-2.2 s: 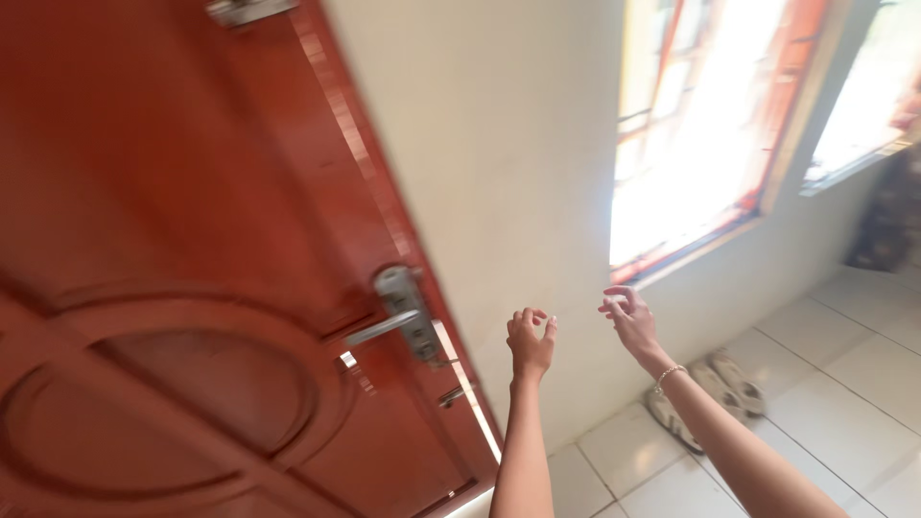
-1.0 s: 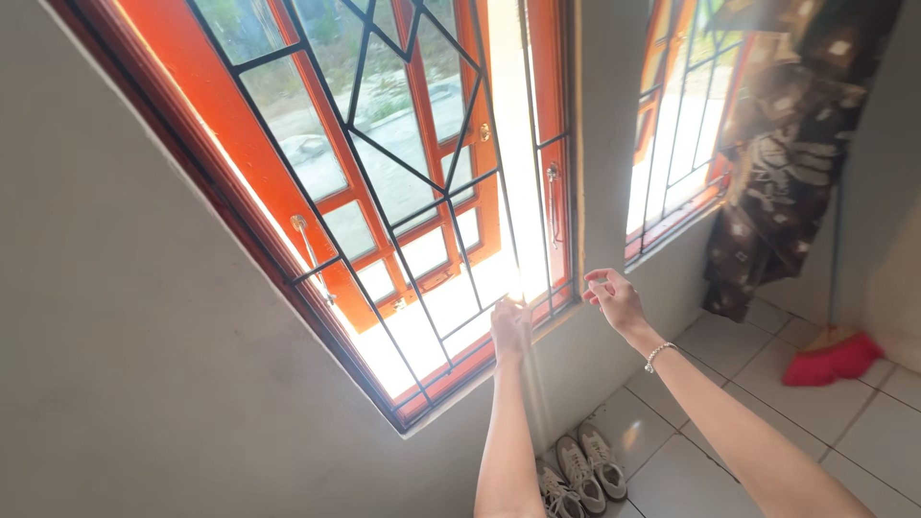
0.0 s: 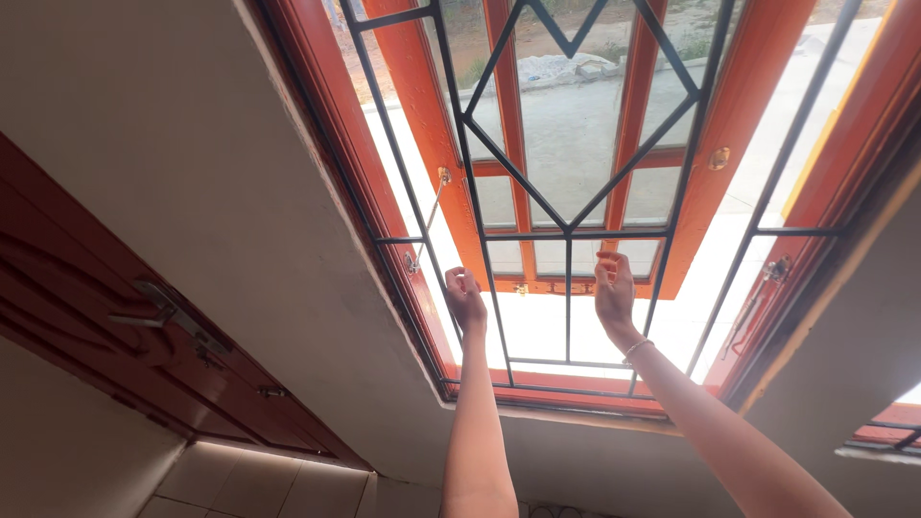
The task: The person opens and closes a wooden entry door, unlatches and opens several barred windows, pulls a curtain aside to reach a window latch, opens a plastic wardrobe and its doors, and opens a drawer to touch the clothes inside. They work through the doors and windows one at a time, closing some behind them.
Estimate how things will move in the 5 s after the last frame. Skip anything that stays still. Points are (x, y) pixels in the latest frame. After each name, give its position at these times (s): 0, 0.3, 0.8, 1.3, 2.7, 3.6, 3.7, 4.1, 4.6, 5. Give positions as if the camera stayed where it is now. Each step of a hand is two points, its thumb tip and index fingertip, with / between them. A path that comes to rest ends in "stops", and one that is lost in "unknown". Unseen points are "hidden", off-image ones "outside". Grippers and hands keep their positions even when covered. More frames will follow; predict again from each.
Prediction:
red wooden window sash: (568, 108) (568, 108) (593, 91) (595, 110) (600, 146) (608, 177) (608, 177) (608, 188) (617, 175) (623, 186)
metal window stay hook: (429, 222) (429, 222) (446, 206) (447, 215) (454, 301) stops
left hand: (468, 271)/(471, 274) (466, 242)/(460, 243) (449, 222)/(454, 214) (455, 224)/(470, 226) (480, 308)/(476, 317) (570, 355)/(573, 353) (574, 377)/(571, 367) (595, 378)/(596, 366) (611, 392)/(596, 370) (606, 383)/(599, 390)
right hand: (600, 265)/(599, 254) (585, 222)/(596, 215) (576, 192)/(605, 189) (587, 184)/(610, 190) (601, 219)/(609, 220) (638, 333)/(636, 331) (631, 372)/(626, 372) (614, 385)/(609, 363) (613, 393)/(612, 368) (615, 391)/(617, 396)

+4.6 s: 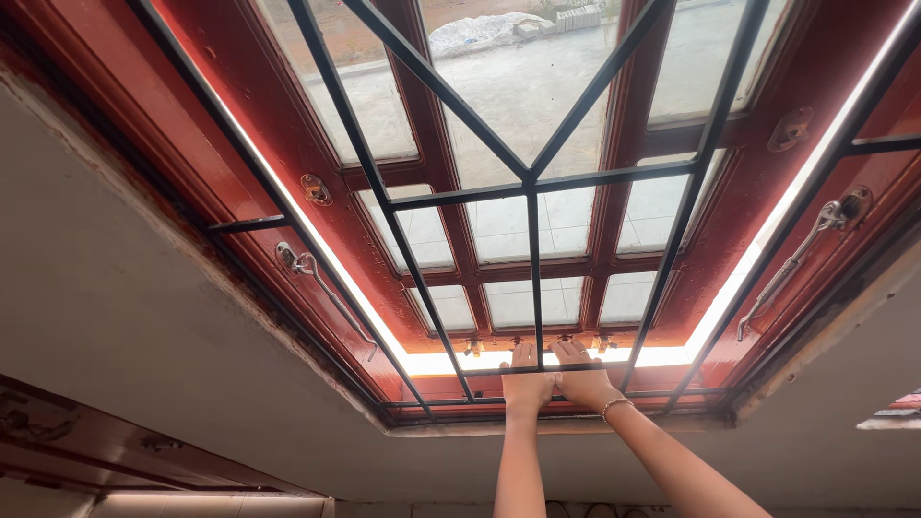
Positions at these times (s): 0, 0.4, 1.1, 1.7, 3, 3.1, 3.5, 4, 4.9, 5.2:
red wooden window sash: (530, 122) (536, 132) (539, 150) (549, 174) outside stops
metal window stay hook: hidden hidden hidden hidden outside outside outside outside (867, 211) (835, 270)
left hand: (555, 376)/(537, 352) (549, 366)/(543, 374) (551, 368)/(545, 378) (555, 374)/(550, 385) outside outside outside/(915, 193) (890, 147)/(843, 132) (839, 204)/(807, 200) (834, 254)/(769, 256)
right hand: (559, 376)/(555, 347) (560, 374)/(563, 378) (616, 414)/(614, 413) (620, 395)/(627, 412) outside outside outside outside outside outside

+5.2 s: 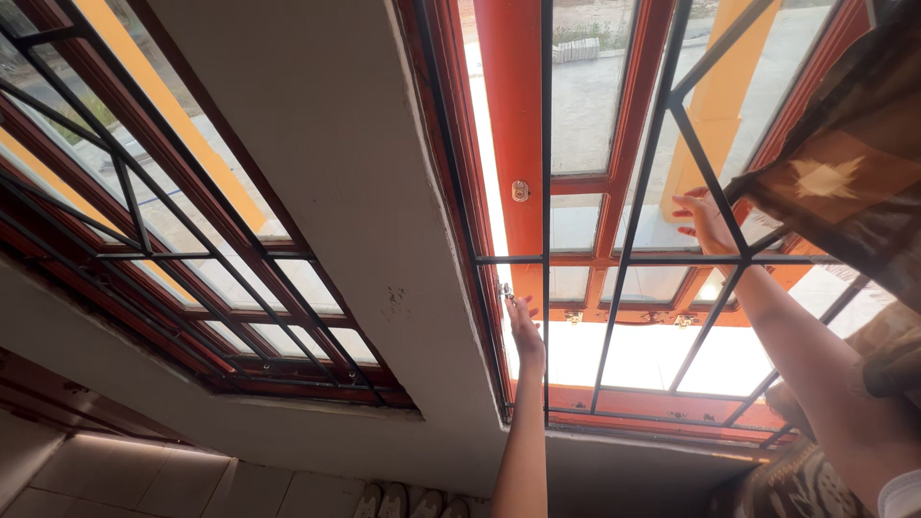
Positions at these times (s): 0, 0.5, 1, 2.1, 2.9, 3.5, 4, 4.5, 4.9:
red wooden window sash: (698, 151) (701, 182) (694, 206) (714, 223) (724, 226) (736, 237) (749, 232) (755, 232) (726, 215)
left hand: (519, 299)/(509, 295) (569, 373)/(524, 350) (606, 405)/(607, 393) (649, 420)/(642, 400) (653, 419)/(646, 413) (658, 431)/(653, 411) (662, 430)/(656, 414) (660, 433)/(657, 412) (627, 417)/(632, 412)
right hand: (676, 193)/(683, 194) (724, 203)/(697, 217) (741, 252)/(721, 249) (723, 414)/(746, 404) (720, 417)/(723, 421) (616, 452)/(607, 459) (581, 405)/(576, 417) (579, 425)/(582, 439) (596, 417)/(597, 417)

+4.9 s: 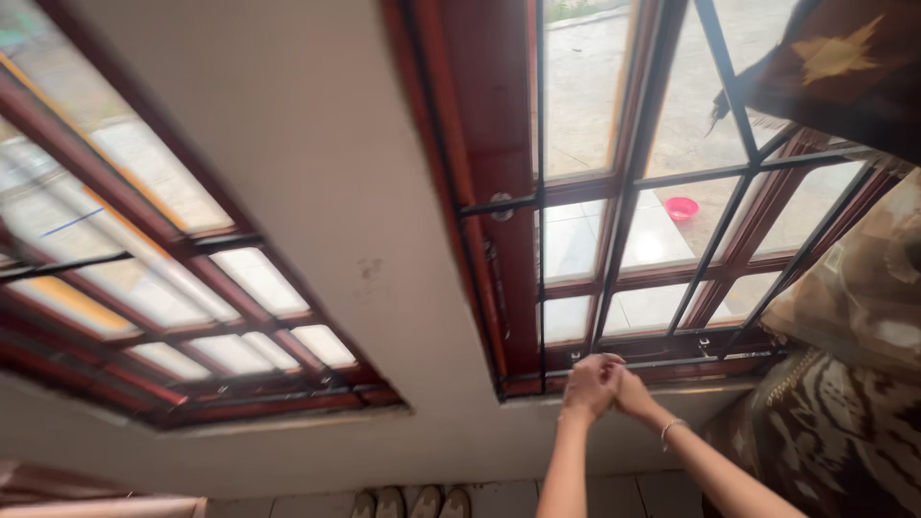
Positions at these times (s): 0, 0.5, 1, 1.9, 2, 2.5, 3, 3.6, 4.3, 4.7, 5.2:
left hand: (618, 365)/(621, 359) outside outside unknown
right hand: (586, 373)/(586, 372) (257, 414)/(255, 424) outside unknown

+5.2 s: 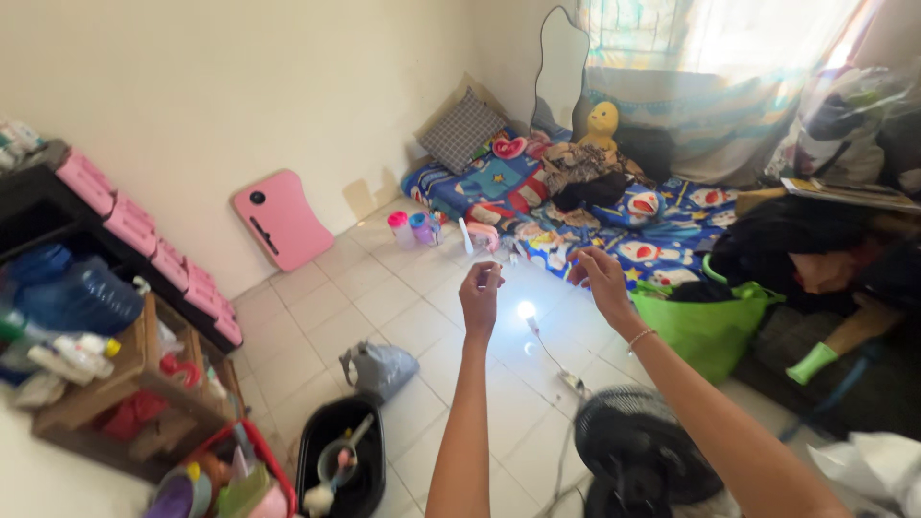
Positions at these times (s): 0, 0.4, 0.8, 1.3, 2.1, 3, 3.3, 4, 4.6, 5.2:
pastel cartoon-print curtain: (705, 72) (705, 72) (705, 72) (705, 72) (705, 72) (705, 72) (705, 72) outside outside outside
left hand: (499, 260)/(501, 262) (488, 196)/(491, 198) (503, 147)/(507, 151) (560, 118)/(563, 121) (671, 88)/(675, 92) (783, 37)/(786, 41) (815, 26)/(816, 29) outside outside outside
right hand: (580, 246)/(566, 255) (548, 184)/(539, 191) (548, 134)/(541, 140) (594, 109)/(589, 113) (710, 97)/(704, 101) (815, 24)/(834, 17) (852, 10)/outside outside outside outside

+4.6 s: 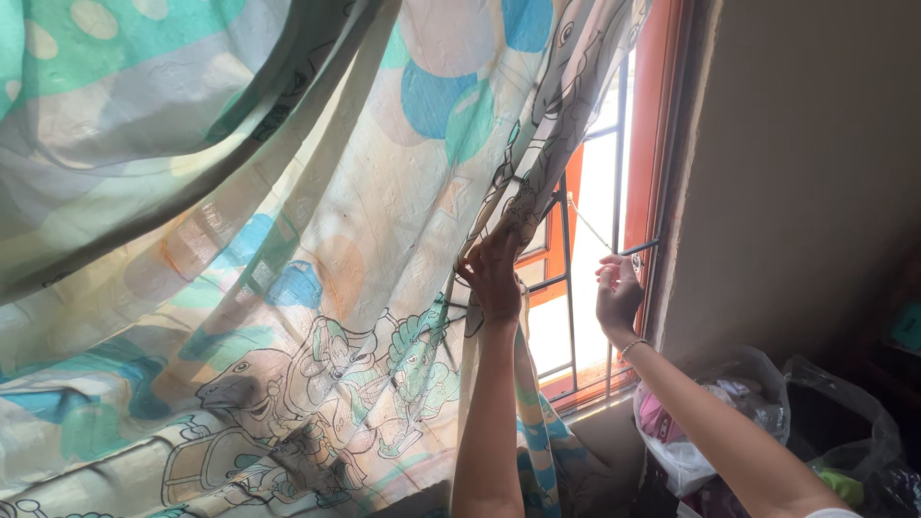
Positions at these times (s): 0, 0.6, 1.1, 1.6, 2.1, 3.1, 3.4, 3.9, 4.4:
red wooden window sash: (547, 245) (547, 245) (547, 245) (531, 250) (528, 252) (548, 241) (552, 248) stops
pastel cartoon-print curtain: (317, 259) (307, 243) (298, 243) (298, 250) (295, 253) (298, 248) (299, 237) (297, 244) (298, 245)
metal window stay hook: (594, 230) (596, 231) (605, 241) (606, 247) (606, 247) (616, 209) (620, 207) (619, 210) (614, 218)
left hand: (508, 267)/(514, 235) (490, 258)/(495, 234) (489, 264)/(494, 238) (490, 271)/(491, 242) (488, 274)/(483, 245) (479, 272)/(480, 245) (481, 265)/(479, 240) (482, 271)/(479, 244) (483, 273)/(479, 248)
right hand: (607, 267)/(604, 260) (576, 227)/(599, 215) (617, 219)/(603, 217) (589, 190)/(558, 184) (579, 188)/(551, 183) (623, 184)/(615, 188) (610, 193)/(628, 197) (631, 202)/(614, 195) (607, 219)/(609, 210)

